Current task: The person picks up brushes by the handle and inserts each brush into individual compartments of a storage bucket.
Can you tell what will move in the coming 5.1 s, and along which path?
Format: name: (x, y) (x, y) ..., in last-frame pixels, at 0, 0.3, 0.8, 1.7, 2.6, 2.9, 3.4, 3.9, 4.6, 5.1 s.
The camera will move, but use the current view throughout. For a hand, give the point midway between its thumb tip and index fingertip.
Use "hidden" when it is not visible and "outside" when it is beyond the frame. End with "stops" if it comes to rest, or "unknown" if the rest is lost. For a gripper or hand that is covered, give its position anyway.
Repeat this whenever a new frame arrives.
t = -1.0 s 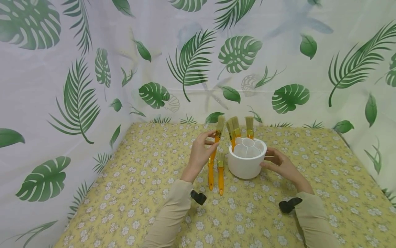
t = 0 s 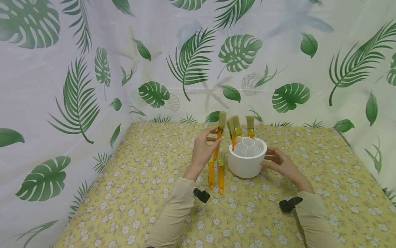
orange-handled paintbrush: (219, 136) (219, 135) (220, 134) (223, 132) (225, 130) (225, 129) (228, 127) (230, 127) (235, 127) (237, 130)
left hand: (225, 132) (224, 132) (226, 130) (227, 129) (229, 127) (230, 126) (232, 125) (234, 126) (238, 126) (240, 128)

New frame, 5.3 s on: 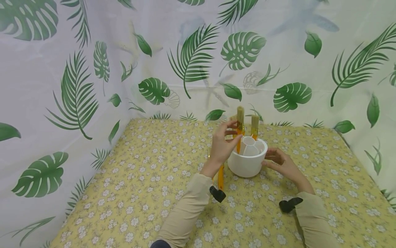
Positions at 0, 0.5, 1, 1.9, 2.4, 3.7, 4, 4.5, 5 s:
orange-handled paintbrush: (239, 130) (240, 133) (241, 137) (234, 138) stops
left hand: (242, 129) (243, 131) (241, 131) (231, 132) (229, 133) (221, 141) (219, 143) (219, 145) (219, 149)

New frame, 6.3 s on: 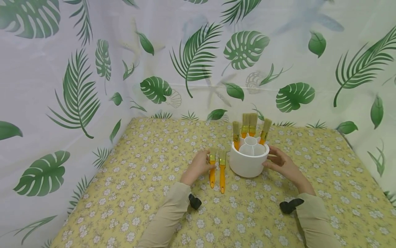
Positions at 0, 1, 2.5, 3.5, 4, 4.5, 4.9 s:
orange-handled paintbrush: (212, 168) (212, 168) (212, 166) (214, 158) (215, 152) (216, 147) (220, 142)
left hand: (218, 155) (219, 163) (219, 156) (221, 149) (221, 145) (222, 141) (225, 138)

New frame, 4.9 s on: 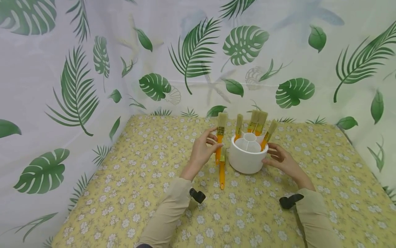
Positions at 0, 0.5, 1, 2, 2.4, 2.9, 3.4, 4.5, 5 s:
orange-handled paintbrush: (220, 139) (224, 134) (227, 128) (232, 121) (233, 121) (237, 122) (239, 125) (236, 136) (236, 136)
left hand: (225, 135) (229, 131) (232, 125) (235, 121) (237, 120) (241, 122) (242, 123) (240, 124) (235, 127)

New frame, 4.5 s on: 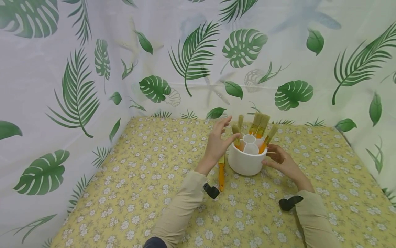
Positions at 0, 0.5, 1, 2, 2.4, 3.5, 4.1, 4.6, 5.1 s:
left hand: (239, 125) (234, 129) (232, 132) (230, 142) (230, 145) (229, 154) (228, 159) (228, 161) (228, 165)

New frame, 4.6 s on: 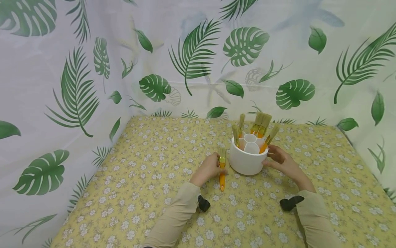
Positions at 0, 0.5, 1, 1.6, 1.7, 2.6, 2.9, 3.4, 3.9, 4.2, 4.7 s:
orange-handled paintbrush: (222, 169) (221, 170) (220, 170) (220, 169) (220, 168) (219, 162) (219, 160) (220, 155) (219, 151) (219, 149) (219, 147)
left hand: (228, 161) (228, 164) (228, 165) (227, 160) (226, 159) (225, 152) (225, 151) (225, 147) (225, 144) stops

